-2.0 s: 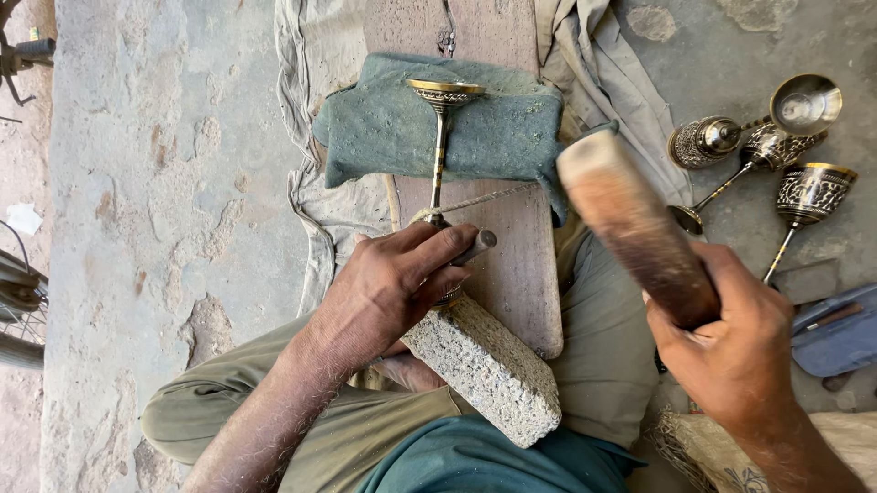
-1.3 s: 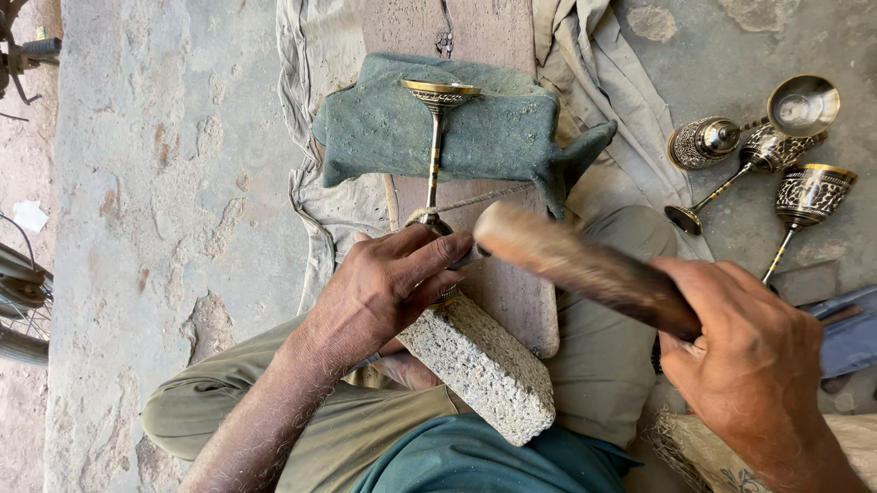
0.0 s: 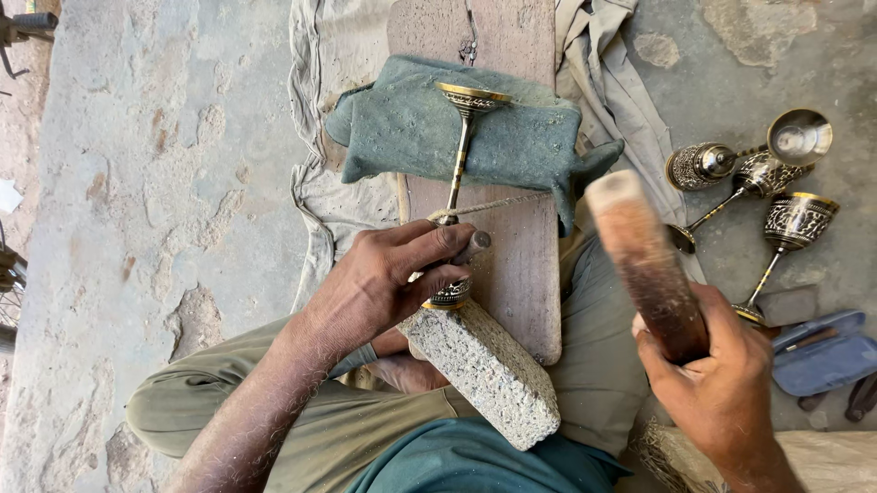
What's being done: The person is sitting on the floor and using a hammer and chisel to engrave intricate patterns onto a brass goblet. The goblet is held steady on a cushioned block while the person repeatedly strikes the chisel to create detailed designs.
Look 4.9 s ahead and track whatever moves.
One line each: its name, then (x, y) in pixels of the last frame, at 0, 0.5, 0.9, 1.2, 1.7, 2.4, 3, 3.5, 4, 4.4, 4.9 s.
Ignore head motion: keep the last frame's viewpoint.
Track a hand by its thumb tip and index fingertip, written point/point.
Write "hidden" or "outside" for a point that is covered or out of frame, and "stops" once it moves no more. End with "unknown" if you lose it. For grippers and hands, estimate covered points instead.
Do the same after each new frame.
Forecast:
wooden mallet stick: (652, 274) (619, 284) (743, 253) (764, 259) (686, 249) (806, 190) (608, 257) (667, 155) (799, 245) (644, 278) (700, 284)
small metal chisel: (470, 249) (472, 252) (486, 253) (489, 258) (443, 241) (456, 242) (422, 257) (426, 252) (463, 256) (477, 246) (412, 264)
left hand: (462, 278)/(470, 234) (462, 281)/(477, 235) (472, 283)/(494, 234) (470, 284)/(491, 245) (452, 271)/(436, 245) (457, 273)/(449, 234) (444, 276)/(423, 247) (444, 275)/(425, 251) (463, 284)/(457, 248) (470, 280)/(476, 239) (440, 301)/(435, 276)
right hand: (643, 331)/(666, 301) (661, 328)/(678, 270) (661, 312)/(686, 278) (651, 315)/(670, 267) (662, 306)/(690, 277) (681, 237)/(702, 190) (699, 294)/(687, 225) (649, 262)/(657, 189) (667, 292)/(725, 208) (662, 338)/(681, 249) (641, 337)/(671, 292)

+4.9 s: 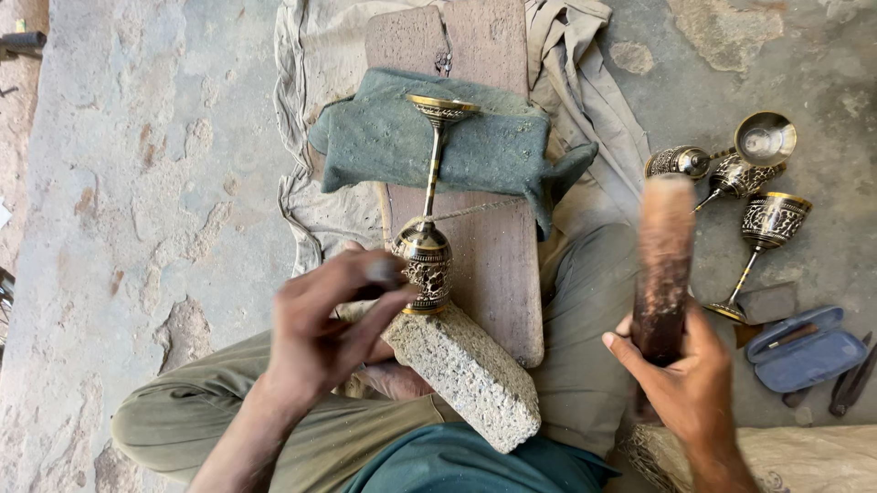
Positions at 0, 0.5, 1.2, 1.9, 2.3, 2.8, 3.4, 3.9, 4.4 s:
wooden mallet stick: (662, 288) (602, 320) (616, 265) (615, 326) hidden hidden hidden (535, 412) (535, 412)
small metal chisel: (388, 274) (428, 411) hidden hidden hidden (396, 245) (401, 255) (392, 273) hidden
engraved brass goblet: (428, 216) (428, 216) (428, 216) (433, 219) (438, 200) (437, 195) (431, 196) (415, 205) (433, 203)
speckled stone block: (465, 375) (465, 375) (465, 375) (465, 375) (455, 383) (431, 391) (463, 378) (434, 406) (434, 406)
green cloth-covered cushion block: (436, 140) (436, 140) (436, 140) (436, 140) (436, 140) (436, 140) (436, 140) (436, 140) (411, 157)
left hand: (416, 310)/(410, 285) (447, 448)/(441, 428) (429, 354)/(413, 321) (453, 288)/(392, 227) (446, 272)/(427, 228) (437, 261)/(433, 225) (442, 279)/(433, 235) (433, 285)/(427, 248) (450, 285)/(428, 240)
right hand: (611, 341)/(637, 297) (577, 329)/(593, 307) (584, 299)/(611, 263) (592, 336)/(611, 309) (497, 418)/(517, 345) (467, 409)/(466, 356) (483, 412)/(487, 356) (514, 293)/(552, 213) (509, 201)/(467, 118)

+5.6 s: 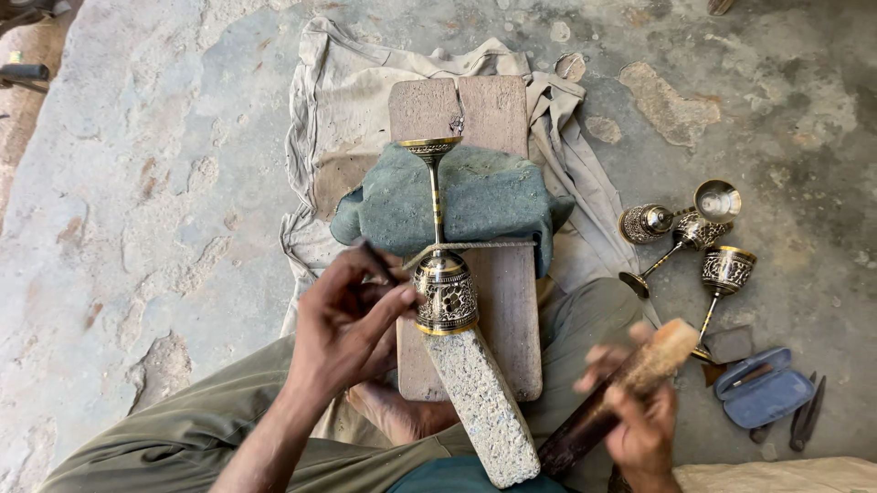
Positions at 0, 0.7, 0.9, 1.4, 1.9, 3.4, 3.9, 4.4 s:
wooden mallet stick: (617, 397) (666, 267) (657, 211) (563, 350) (535, 387) (603, 304) (517, 246) (550, 236)
small metal chisel: (382, 266) (456, 255) (462, 262) (418, 309) (445, 358) (434, 274) (434, 285) (449, 277)
left hand: (406, 295)/(401, 281) (465, 290)/(456, 235) (466, 294)/(462, 243) (423, 313)/(413, 286) (445, 365)/(445, 334) (447, 305)/(434, 260) (447, 305)/(429, 264) (452, 308)/(440, 265)
right hand: (608, 389)/(624, 347) (642, 345)/(652, 314) (646, 304)/(662, 263) (513, 427)/(526, 385) (463, 459)/(492, 412) (587, 394)/(598, 355) (628, 290)/(603, 236) (637, 294)/(614, 221)

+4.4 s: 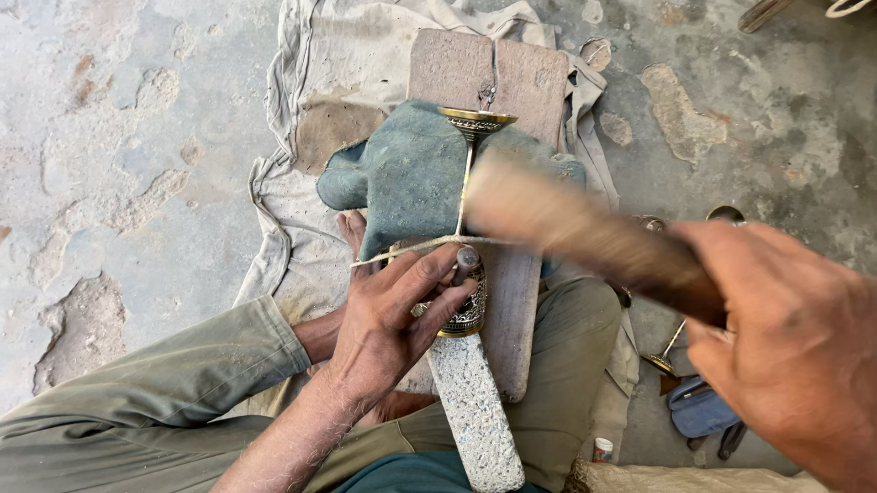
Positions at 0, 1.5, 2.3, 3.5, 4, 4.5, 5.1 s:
wooden mallet stick: (623, 253) (630, 266) (625, 280) (620, 258) (630, 308) (624, 281) (637, 294)
small metal chisel: (463, 266) (477, 272) (476, 272) (485, 256) (492, 262) (503, 266) (513, 277)
left hand: (462, 299)/(456, 251) (470, 304)/(478, 256) (473, 299)/(478, 254) (478, 289)/(485, 236) (485, 292)/(496, 246) (496, 294)/(506, 253) (499, 297)/(517, 256)
right hand: (674, 311)/(665, 228) (667, 318)/(674, 257) (671, 327)/(678, 268) (642, 316)/(660, 269) (639, 331)/(650, 281) (631, 332)/(647, 285) (639, 337)/(660, 295)

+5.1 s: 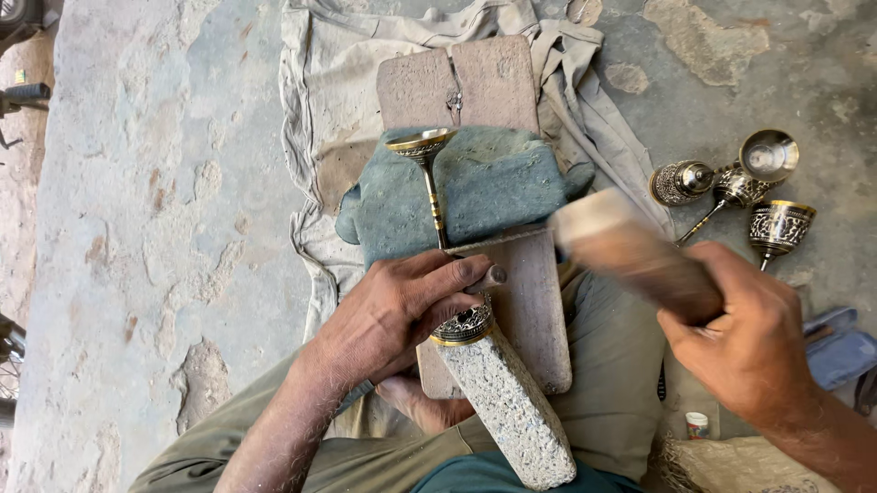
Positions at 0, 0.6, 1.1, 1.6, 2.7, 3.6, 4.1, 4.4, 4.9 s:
wooden mallet stick: (651, 267) (662, 275) (776, 289) (798, 248) (723, 357) (844, 391) (788, 396) (812, 402) (740, 395)
small metal chisel: (485, 281) (493, 283) (472, 265) (469, 270) (506, 294) (521, 310) (516, 310) stops
left hand: (474, 304)/(487, 259) (476, 305)/(502, 261) (474, 296)/(485, 259) (469, 309)/(475, 265) (488, 321)/(523, 273) (496, 331)/(540, 300) (494, 333)/(534, 300) (495, 334)/(537, 305) (493, 334)/(538, 309)
right hand: (664, 313)/(676, 263) (673, 313)/(686, 270) (672, 302)/(692, 284) (683, 369)/(725, 309) (719, 415)/(758, 371) (771, 421)/(836, 398) (776, 434)/(817, 429) (763, 433)/(816, 424) (716, 426)/(762, 406)

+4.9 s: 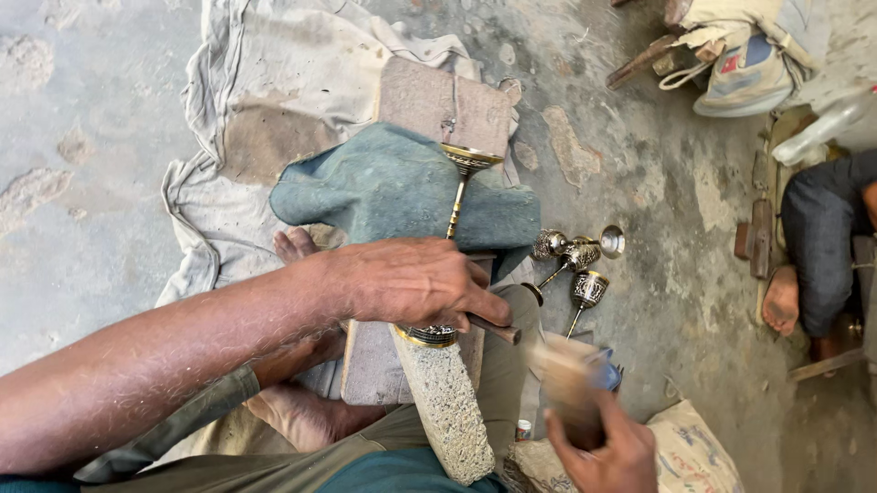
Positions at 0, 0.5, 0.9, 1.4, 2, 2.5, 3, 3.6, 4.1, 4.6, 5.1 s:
wooden mallet stick: (573, 397) (671, 451) (584, 391) (578, 319) (574, 336) (563, 322) (583, 327) (563, 304) (588, 307) (544, 294) (581, 259)
small metal chisel: (492, 326) (494, 327) (495, 274) (371, 278) hidden hidden hidden hidden hidden (379, 307) (377, 293)
left hand: (473, 341)/(511, 323) (467, 338)/(509, 324) (485, 295)/(507, 262) (412, 295)/(387, 282) (416, 306)/(396, 291) (416, 298)/(399, 289) (416, 293)/(394, 279) (414, 286)/(393, 271) (413, 286)/(394, 275) (412, 286)/(393, 275) (420, 291)/(397, 273)
right hand: (556, 421)/(585, 403) (558, 412)/(587, 401) (549, 400)/(564, 376) (617, 358)/(623, 283) (591, 338)/(543, 272) (589, 337)/(544, 269) (575, 321)/(530, 240) (597, 319)/(552, 248) (606, 318)/(570, 244) (617, 324)/(582, 230) (602, 303)/(616, 250)

